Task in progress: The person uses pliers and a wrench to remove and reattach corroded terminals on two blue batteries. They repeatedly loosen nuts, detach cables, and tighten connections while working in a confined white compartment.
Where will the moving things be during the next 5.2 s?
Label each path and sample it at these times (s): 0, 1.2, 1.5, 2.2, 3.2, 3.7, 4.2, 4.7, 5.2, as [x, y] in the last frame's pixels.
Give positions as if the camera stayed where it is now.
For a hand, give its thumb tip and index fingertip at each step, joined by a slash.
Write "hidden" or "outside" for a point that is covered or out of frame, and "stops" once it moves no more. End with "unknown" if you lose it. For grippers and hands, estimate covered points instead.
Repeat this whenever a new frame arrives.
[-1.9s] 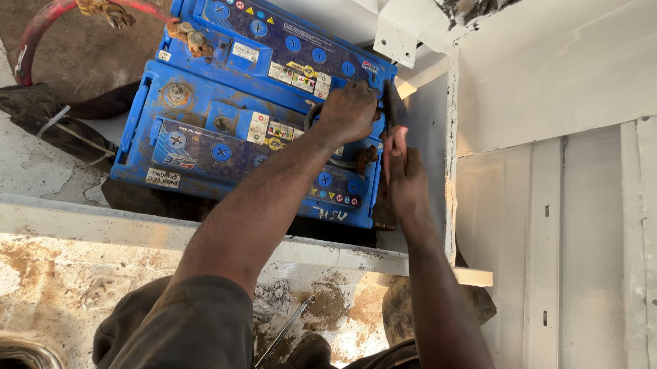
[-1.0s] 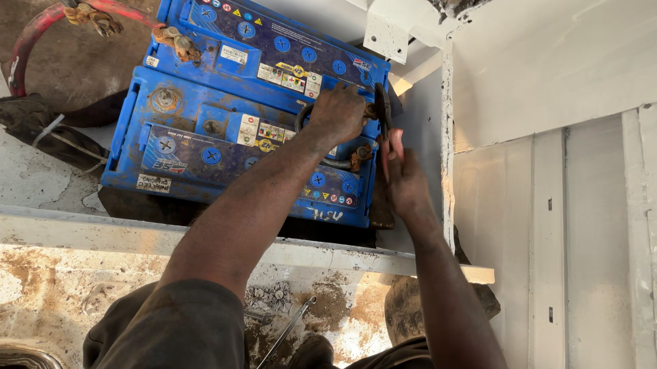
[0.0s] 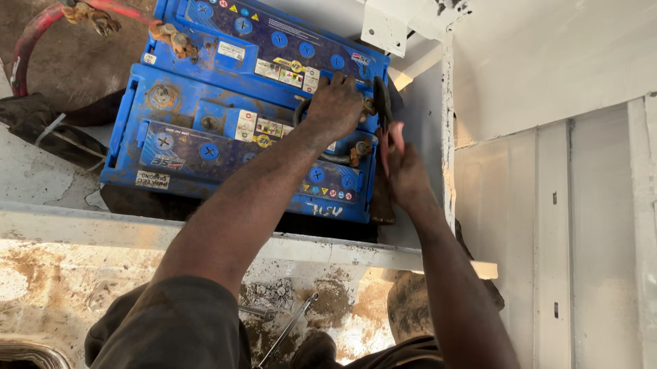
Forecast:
red-handled pliers: [388, 125] [448, 187] [454, 212] [566, 213] [442, 156] [409, 151] [498, 90] [501, 95] [534, 78]
short open-end wrench: [254, 312] hidden hidden [365, 341] [367, 112] [371, 114] [375, 117] stops
left hand: [359, 122]/[347, 107] [318, 306]/[313, 303] [238, 317]/[238, 314] [331, 325]/[340, 318] [346, 120]/[351, 107] [364, 118]/[355, 128] [363, 122]/[347, 128] stops
right hand: [396, 147]/[394, 142] [457, 193]/[443, 188] [494, 201]/[476, 202] [536, 216]/[537, 210] [420, 182]/[429, 178] [404, 166]/[403, 157] [496, 128]/[471, 110] [513, 126]/[479, 115] [529, 124]/[496, 118]

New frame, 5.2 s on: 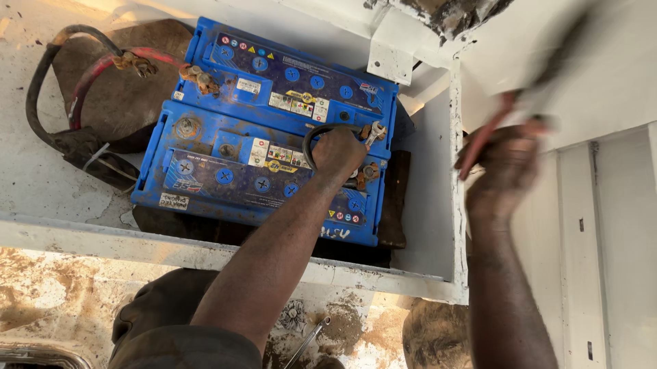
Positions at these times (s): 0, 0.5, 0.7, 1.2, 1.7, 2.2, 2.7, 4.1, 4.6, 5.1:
red-handled pliers: [526, 100] [560, 99] [400, 159] [411, 154] [427, 150] [526, 104] [461, 114] [296, 212] stops
short open-end wrench: [370, 140] [371, 140] [372, 143] [368, 140] [370, 140] [367, 139] [370, 137] [365, 120] stops
left hand: [368, 149]/[350, 152] [369, 148]/[351, 151] [371, 145]/[354, 142] [369, 146]/[351, 148] [369, 144]/[351, 139] [369, 147]/[349, 151] [370, 144]/[348, 151] [352, 130]/[358, 119] [387, 129]/[388, 126] [355, 111]/[365, 109]
right hand: [520, 149]/[491, 142] [531, 151]/[486, 151] [401, 171]/[410, 186] [425, 157]/[415, 176] [434, 158]/[416, 182] [535, 144]/[488, 150] [467, 151]/[441, 163] [357, 155]/[374, 138] [358, 147]/[380, 121] [361, 145]/[369, 131]

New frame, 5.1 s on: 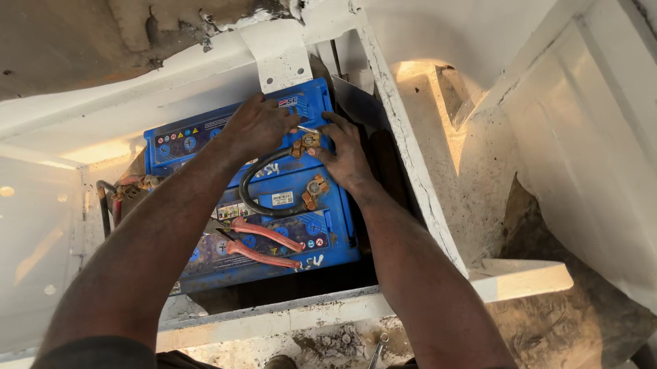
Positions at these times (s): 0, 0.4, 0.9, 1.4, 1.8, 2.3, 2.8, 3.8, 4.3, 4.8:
short open-end wrench: [301, 127] [315, 96] [315, 126] [313, 131] [315, 118] [340, 88] [315, 102] [273, 126] [300, 113] [303, 119]
left hand: [282, 126]/[292, 118] [320, 99]/[317, 100] [310, 114]/[308, 111] [303, 126]/[316, 124] [298, 118]/[289, 117] [338, 133]/[335, 129] [323, 134]/[325, 129] [278, 130]/[266, 128] [294, 125]/[285, 128] [309, 121]/[306, 117]
right hand: [307, 150]/[314, 133] [308, 155]/[317, 118] [307, 154]/[312, 133] [309, 154]/[314, 132] [311, 155]/[320, 122] [312, 141]/[321, 129] [313, 152]/[323, 141] [311, 145]/[319, 126] [312, 146]/[321, 117] [314, 145]/[320, 131]

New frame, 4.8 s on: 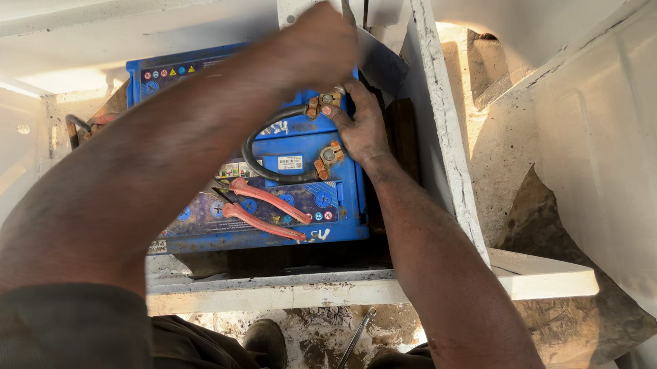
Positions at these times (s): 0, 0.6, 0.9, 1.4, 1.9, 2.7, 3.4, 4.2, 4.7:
short open-end wrench: [310, 73] [313, 83] [320, 84] [331, 86] [322, 83] [386, 63] [201, 119] [250, 122] [259, 127]
left hand: [318, 76]/[314, 71] [297, 82]/[290, 78] [329, 74]/[323, 71] [315, 79]/[308, 72] [318, 87]/[314, 81] [390, 74]/[384, 55] [219, 114]/[218, 126] [258, 125]/[260, 133] [270, 127]/[256, 122]
right hand: [322, 108]/[330, 90] [322, 109]/[334, 75] [320, 108]/[335, 73] [323, 106]/[331, 84] [326, 106]/[332, 85] [332, 107]/[344, 75] [336, 100]/[339, 96] [333, 82]/[348, 90] [352, 84]/[361, 91]

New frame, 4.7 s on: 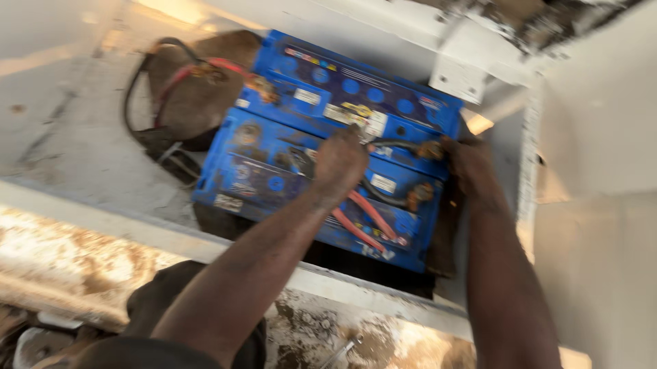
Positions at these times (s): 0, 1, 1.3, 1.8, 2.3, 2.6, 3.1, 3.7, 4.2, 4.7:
red-handled pliers: [347, 205] [347, 205] [347, 205] [340, 204] [500, 198] [499, 216] [444, 197] [462, 196] [506, 188] [535, 193]
short open-end wrench: [359, 138] [380, 109] [373, 108] [361, 105] [420, 186] [420, 188] [420, 190] [418, 185] stops
left hand: [372, 143]/[358, 133] [376, 115]/[372, 106] [371, 119]/[366, 111] [357, 126]/[363, 116] [401, 213]/[408, 190] [401, 213]/[408, 182] [403, 214]/[408, 189] [401, 214]/[409, 181] stops
right hand: [442, 137]/[442, 145] [417, 200]/[433, 183] [420, 199]/[436, 174] [339, 219]/[353, 207] [483, 240]/[523, 192] [479, 217]/[530, 173] [446, 216]/[453, 180] [458, 223]/[479, 181] [481, 214]/[540, 177] [497, 208]/[583, 197]

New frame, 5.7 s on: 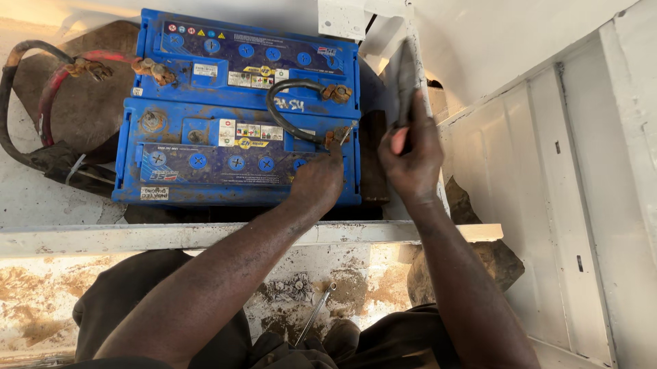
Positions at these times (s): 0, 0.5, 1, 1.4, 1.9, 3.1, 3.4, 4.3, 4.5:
red-handled pliers: [403, 111] [406, 112] [360, 136] [370, 124] [417, 84] [284, 175] stops
short open-end wrench: [343, 140] [342, 140] [342, 140] [326, 133] [332, 130] [320, 87] [352, 104] [319, 113] [335, 120]
left hand: [329, 171]/[329, 143] [328, 172]/[328, 143] [329, 174]/[329, 143] [314, 165]/[314, 139] [314, 163]/[318, 135] [335, 94]/[329, 89] [349, 110]/[355, 101] [315, 117]/[312, 115] [323, 112]/[317, 110]
right hand: [391, 138]/[423, 97] [381, 136]/[422, 88] [370, 162]/[365, 125] [377, 159]/[377, 107] [384, 119]/[439, 67] [341, 151]/[348, 125] [333, 152]/[341, 124] stops

